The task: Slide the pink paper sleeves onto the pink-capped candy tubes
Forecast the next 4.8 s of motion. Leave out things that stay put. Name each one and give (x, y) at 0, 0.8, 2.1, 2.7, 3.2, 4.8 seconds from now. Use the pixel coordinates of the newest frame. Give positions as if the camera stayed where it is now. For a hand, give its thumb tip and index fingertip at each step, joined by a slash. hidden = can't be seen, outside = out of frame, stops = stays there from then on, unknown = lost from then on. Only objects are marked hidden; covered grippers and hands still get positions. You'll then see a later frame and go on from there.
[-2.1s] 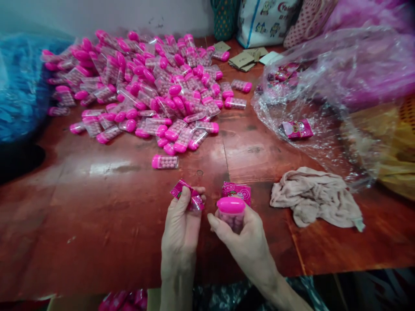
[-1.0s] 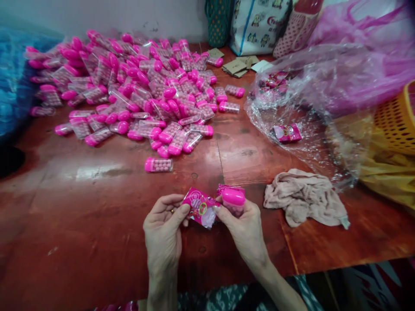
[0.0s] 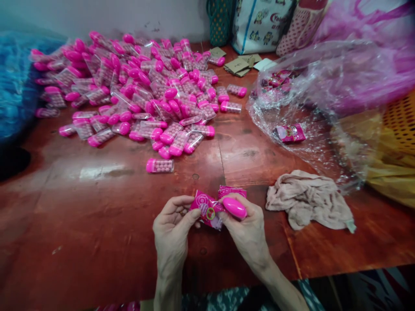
pink-capped candy tube: (235, 208) (231, 210) (224, 218) (223, 220) (222, 222) (226, 227)
pink printed sleeve: (208, 210) (210, 214) (192, 215) (190, 215) (194, 217) (203, 204)
left hand: (199, 209)/(193, 201) (197, 211)/(193, 209) (181, 205)/(180, 204) (182, 208)/(184, 208) (184, 210)/(187, 209) (216, 220)/(213, 208)
right hand: (218, 209)/(217, 211) (214, 212)/(214, 214) (208, 227)/(214, 224) (210, 225)/(207, 223) (208, 226)/(213, 231) (208, 236)/(212, 239)

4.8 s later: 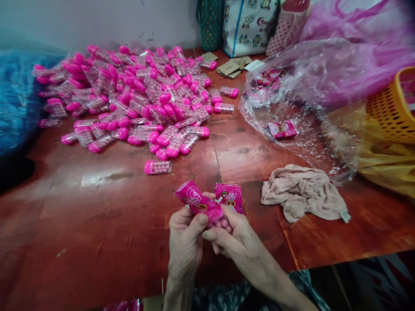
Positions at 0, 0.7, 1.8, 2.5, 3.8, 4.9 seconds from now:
pink-capped candy tube: (219, 219) (218, 217) (211, 211) (220, 214) (221, 217) (216, 207)
pink printed sleeve: (196, 200) (200, 196) (217, 188) (240, 191) (246, 197) (227, 179)
right hand: (202, 228)/(206, 232) (200, 222)/(201, 220) (218, 203)/(213, 204) (221, 206)/(221, 205) (218, 203)/(220, 212) (276, 193)/(281, 181)

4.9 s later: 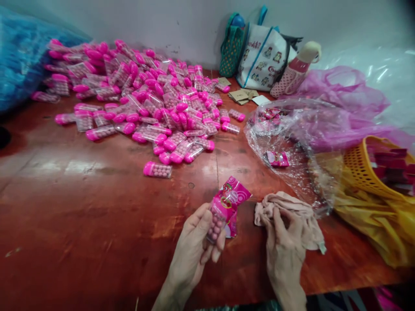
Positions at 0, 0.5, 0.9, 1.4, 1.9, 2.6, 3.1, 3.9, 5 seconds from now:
pink-capped candy tube: (217, 222) (222, 233) (220, 229) (222, 229) (234, 238) (233, 240) (249, 234) (268, 240) (252, 239)
pink printed sleeve: (231, 195) (241, 210) (243, 219) (246, 220) (260, 218) (257, 222) (270, 219) (254, 213) (236, 214)
left hand: (212, 210)/(217, 224) (221, 219)/(221, 235) (232, 227)/(233, 234) (232, 229)/(231, 237) (243, 249)/(244, 237) (248, 249)/(245, 235) (234, 231)/(235, 221) (258, 226)/(252, 227) (234, 222)/(233, 228)
right hand: (269, 217)/(273, 206) (275, 234)/(264, 212) (258, 222)/(263, 224) (269, 219)/(264, 221) (246, 222)/(243, 222) (234, 223)/(232, 224) (251, 227)/(243, 220) (265, 244)/(254, 252) (245, 240)/(236, 230)

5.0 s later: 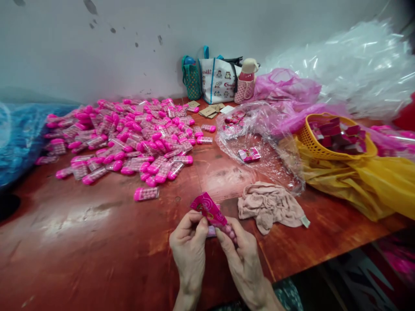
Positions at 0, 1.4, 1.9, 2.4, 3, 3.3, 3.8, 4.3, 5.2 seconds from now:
pink-capped candy tube: (226, 228) (230, 219) (226, 219) (223, 220) (211, 227) (219, 226) (213, 229) (217, 226) (222, 228)
pink printed sleeve: (209, 211) (228, 194) (223, 196) (219, 199) (201, 203) (210, 208) (203, 209) (232, 207) (236, 210)
right hand: (219, 231)/(212, 224) (232, 213)/(225, 221) (226, 214)/(222, 227) (224, 216)/(221, 226) (215, 231)/(206, 230) (221, 234)/(212, 233) (225, 226)/(222, 214) (221, 218)/(221, 219) (221, 220)/(222, 222)

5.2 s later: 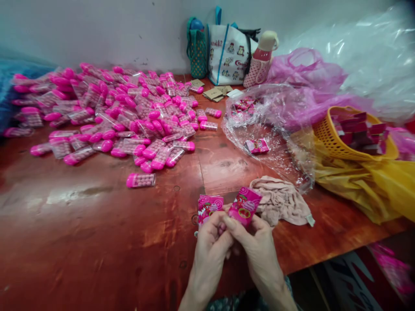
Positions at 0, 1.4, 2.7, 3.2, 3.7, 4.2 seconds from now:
pink-capped candy tube: (228, 225) (215, 228) hidden hidden hidden hidden
pink printed sleeve: (244, 206) (213, 213) hidden hidden hidden hidden
left hand: (237, 224)/(237, 217) (219, 212)/(221, 209) unknown
right hand: (228, 217)/(227, 218) (215, 233)/(209, 226) (275, 197)/(277, 185) (218, 213)/(225, 219) (227, 208)/(223, 211) (225, 211)/(221, 211)

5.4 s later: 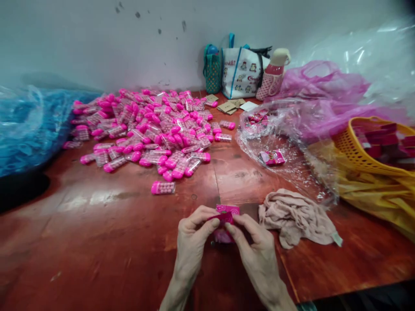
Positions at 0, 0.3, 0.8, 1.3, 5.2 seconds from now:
pink printed sleeve: (222, 223) (209, 227) (171, 217) (171, 224) hidden
heap of pink-capped candy tubes: (151, 131) (151, 131) (151, 131) (151, 131) (189, 175)
left hand: (219, 221)/(222, 223) (203, 220)/(203, 233) (160, 211)/(160, 209) (165, 220)/(166, 218) (167, 131)/(168, 128)
right hand: (229, 227)/(226, 221) (209, 229)/(210, 244) (172, 225)/(174, 228) (174, 237)/(168, 237) unknown

